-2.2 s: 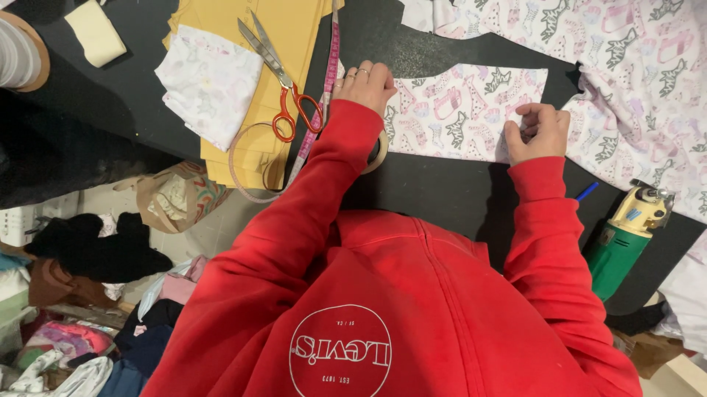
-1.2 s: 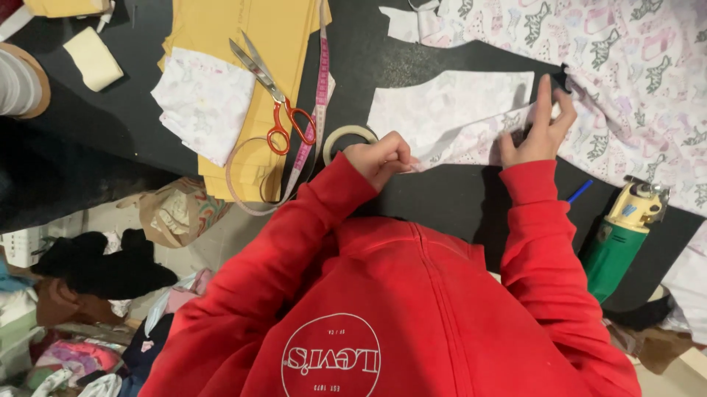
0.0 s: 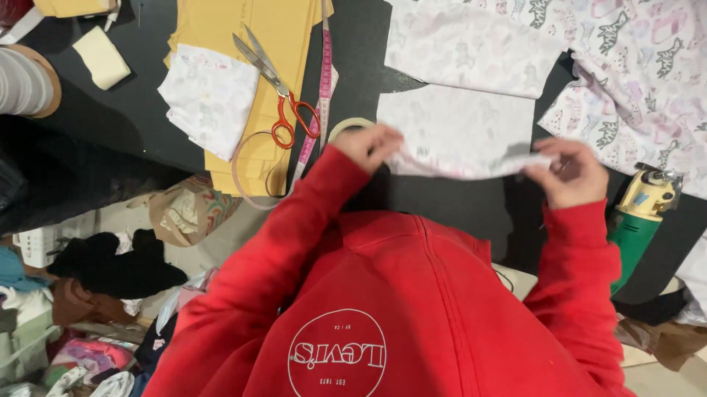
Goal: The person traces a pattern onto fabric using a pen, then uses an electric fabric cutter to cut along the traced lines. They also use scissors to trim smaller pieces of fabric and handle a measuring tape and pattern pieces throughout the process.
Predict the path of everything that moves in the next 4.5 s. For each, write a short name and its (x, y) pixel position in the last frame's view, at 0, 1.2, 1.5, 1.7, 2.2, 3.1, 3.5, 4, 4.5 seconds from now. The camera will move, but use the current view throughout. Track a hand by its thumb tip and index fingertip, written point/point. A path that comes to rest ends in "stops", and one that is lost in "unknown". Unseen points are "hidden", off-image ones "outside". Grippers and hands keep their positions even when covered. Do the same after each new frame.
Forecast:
orange-handled scissors: (282, 92) (282, 92) (274, 89) (272, 87) (446, 194) (420, 174) (418, 173) (421, 172) (434, 176)
masking tape roll: (353, 137) (361, 172) (342, 192) (338, 185) (337, 176) stops
cut printed fabric piece: (470, 168) (474, 128) (446, 120) (446, 120) (446, 120) (458, 109) stops
left hand: (395, 148)/(396, 141) (364, 159)/(370, 146) (340, 176)/(347, 159) (349, 185)/(354, 171) (382, 187)/(385, 181) (412, 140)/(414, 144) (409, 139)/(409, 143) (407, 139)/(408, 142) (398, 142)/(395, 135)
right hand: (529, 169)/(546, 153) (388, 133)/(384, 121) (295, 125)/(302, 93) (293, 118)/(300, 80) (453, 216)/(452, 211) (430, 200)/(418, 193) (428, 194)/(419, 193) (431, 197)/(423, 195) (452, 205)/(438, 197)

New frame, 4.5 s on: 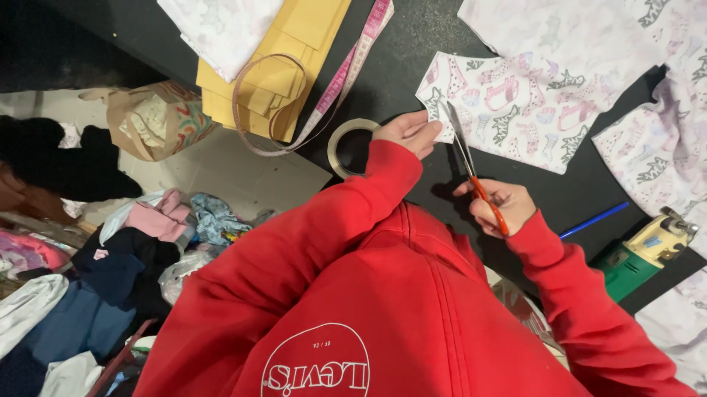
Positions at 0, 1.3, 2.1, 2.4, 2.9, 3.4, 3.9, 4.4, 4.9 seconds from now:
orange-handled scissors: (472, 174) (469, 147) (449, 135) (443, 132) (486, 180) (490, 207) stops
blue pen: (592, 221) (592, 221) (592, 221) (592, 221) (592, 221) (592, 221) (592, 221) (592, 221) (610, 225)
cut printed fabric piece: (510, 111) (496, 103) (490, 97) (489, 103) (489, 103) (489, 103) (489, 103) (487, 119) (501, 77)
pale cut fabric piece: (552, 35) (552, 35) (552, 35) (552, 35) (552, 35) (554, 26) (609, 26) (509, 105) (525, 72)
small printed fabric scrap: (439, 117) (432, 133) (429, 140) (400, 142) outside hidden hidden hidden hidden
left hand: (436, 126)/(431, 116) (429, 141)/(428, 131) (424, 147)/(426, 137) (385, 143)/(381, 131) outside outside (489, 24)/(479, 7) (402, 81)/(412, 76) (508, 48)/(484, 19)
right hand: (472, 206)/(459, 195) (481, 179)/(470, 165) (466, 169)/(453, 146) (466, 174)/(454, 153) (493, 209)/(506, 184) (580, 145)/(589, 136) (690, 92)/outside (579, 189)/(573, 184) (588, 213)/(588, 218)

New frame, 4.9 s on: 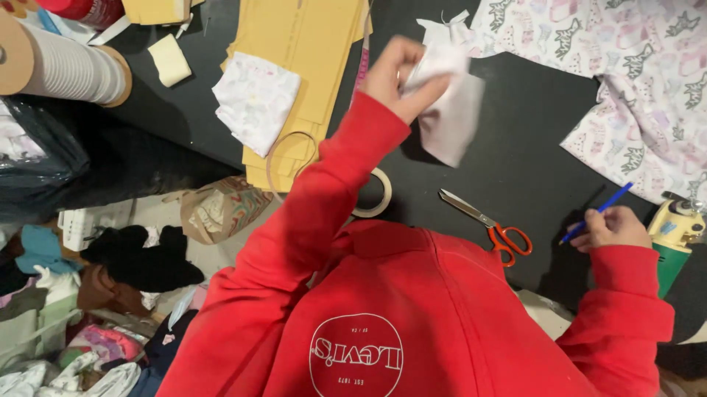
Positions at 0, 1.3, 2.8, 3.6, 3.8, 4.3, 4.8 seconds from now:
blue pen: (597, 213) (539, 145) (475, 220) (430, 253) (421, 245) (422, 239) (433, 231)
masking tape roll: (367, 192) (358, 184) (420, 230) (396, 199) (399, 198) (396, 198) (411, 200)
cut printed fabric piece: (447, 110) (378, 126) stops
pale cut fabric piece: (447, 105) (378, 126) stops
left hand: (444, 89)/(422, 73) (353, 195)/(355, 185) (409, 241)/(396, 251) (414, 222)/(398, 219) (417, 220)/(400, 221) (416, 213)/(401, 216) (408, 199)/(405, 194)
right hand: (592, 210)/(595, 215) (506, 171)/(519, 149) (436, 207)/(453, 226) (424, 199)/(427, 193) (428, 194)/(432, 195) (424, 200)/(430, 191) (427, 189)/(428, 195)

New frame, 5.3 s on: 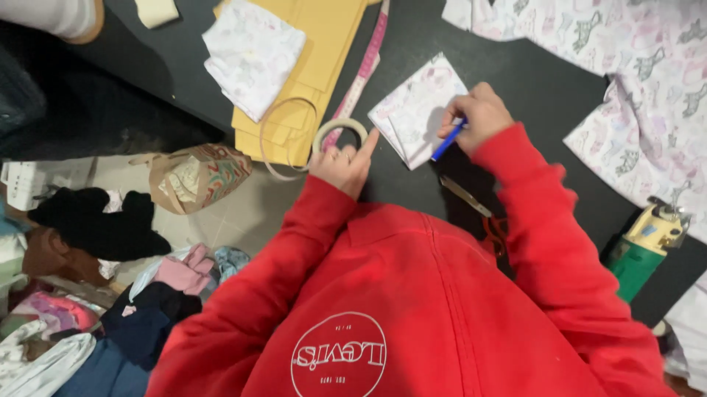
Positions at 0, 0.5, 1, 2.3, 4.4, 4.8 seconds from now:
blue pen: (450, 139) (494, 119) (506, 169) (526, 203) (568, 160) (568, 160)
cut printed fabric piece: (420, 110) (411, 118) (261, 46) (218, 53) stops
pale cut fabric piece: (420, 110) (411, 118) (261, 46) (218, 53) stops
large printed fabric sheet: (641, 77) (641, 77) (641, 77) (641, 77) outside outside
left hand: (364, 157)/(374, 132) (404, 133)/(377, 102) (262, 75)/(243, 50) (261, 64)/(249, 37) (464, 86)/(458, 68) outside
right hand: (444, 129)/(449, 125) (482, 101)/(510, 89) (496, 154)/(512, 140) (528, 213)/(536, 203) outside outside

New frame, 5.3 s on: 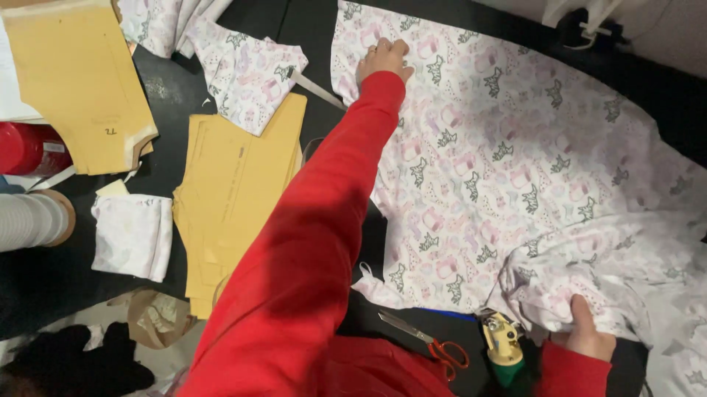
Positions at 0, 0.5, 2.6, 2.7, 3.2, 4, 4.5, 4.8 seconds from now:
large printed fabric sheet: (514, 171) (506, 164) (536, 247) (539, 245) (574, 239) (563, 289) (558, 289) (595, 317)
left hand: (409, 69)/(403, 47) (406, 200)/(394, 149) (436, 303)/(422, 297) (440, 308)/(422, 302) (423, 187)/(439, 183) (419, 240)/(416, 236) (403, 216)/(401, 209) unknown
right hand: (579, 302)/(568, 308) (591, 284)/(593, 279) outside outside/(704, 391) outside outside/(650, 395) outside/(606, 382) (556, 377)/(570, 355)

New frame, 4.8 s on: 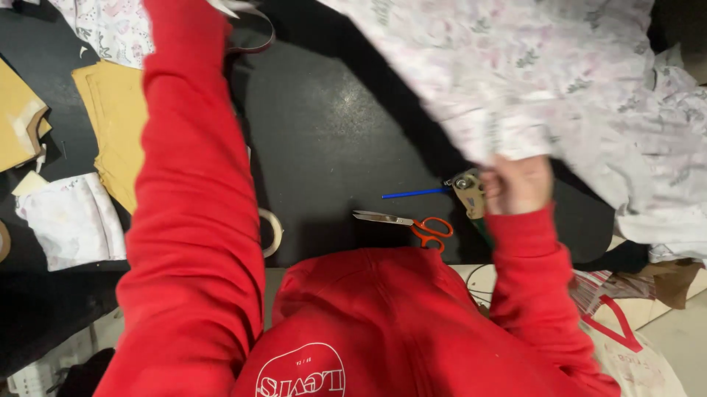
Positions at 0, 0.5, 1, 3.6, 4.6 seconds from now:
large printed fabric sheet: (530, 72) (496, 70) (509, 80) (482, 100) (481, 110)
right hand: (498, 155)/(512, 128) (532, 153)/(535, 152) (545, 151)/(550, 151) unknown

